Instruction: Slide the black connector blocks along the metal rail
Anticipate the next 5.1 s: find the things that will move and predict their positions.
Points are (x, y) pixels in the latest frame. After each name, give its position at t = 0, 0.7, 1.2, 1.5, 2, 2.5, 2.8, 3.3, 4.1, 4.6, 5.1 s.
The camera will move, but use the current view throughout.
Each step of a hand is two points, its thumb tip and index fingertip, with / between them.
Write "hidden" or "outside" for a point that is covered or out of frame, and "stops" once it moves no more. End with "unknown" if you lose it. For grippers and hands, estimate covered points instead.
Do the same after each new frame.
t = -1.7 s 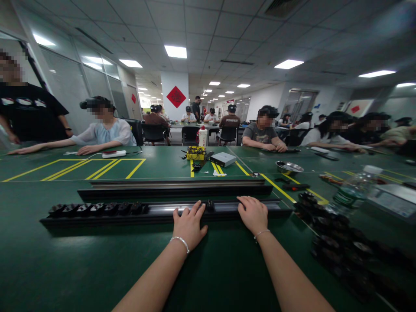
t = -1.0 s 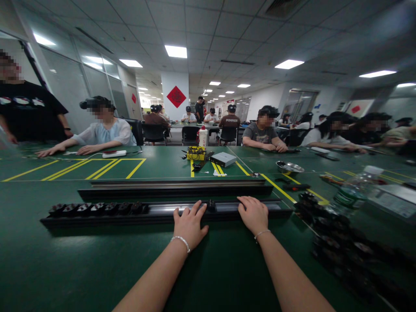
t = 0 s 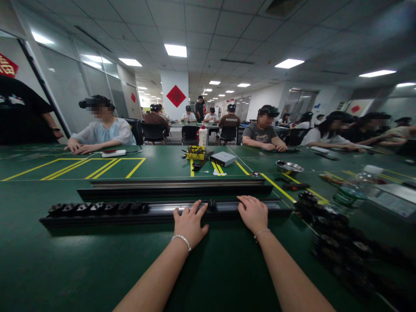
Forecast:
right hand: (242, 203)/(238, 198) (237, 202)/(233, 195) (211, 207)/(210, 199) (212, 206)/(213, 198) (212, 207)/(213, 199) (213, 206)/(213, 199) (213, 207)/(213, 199) stops

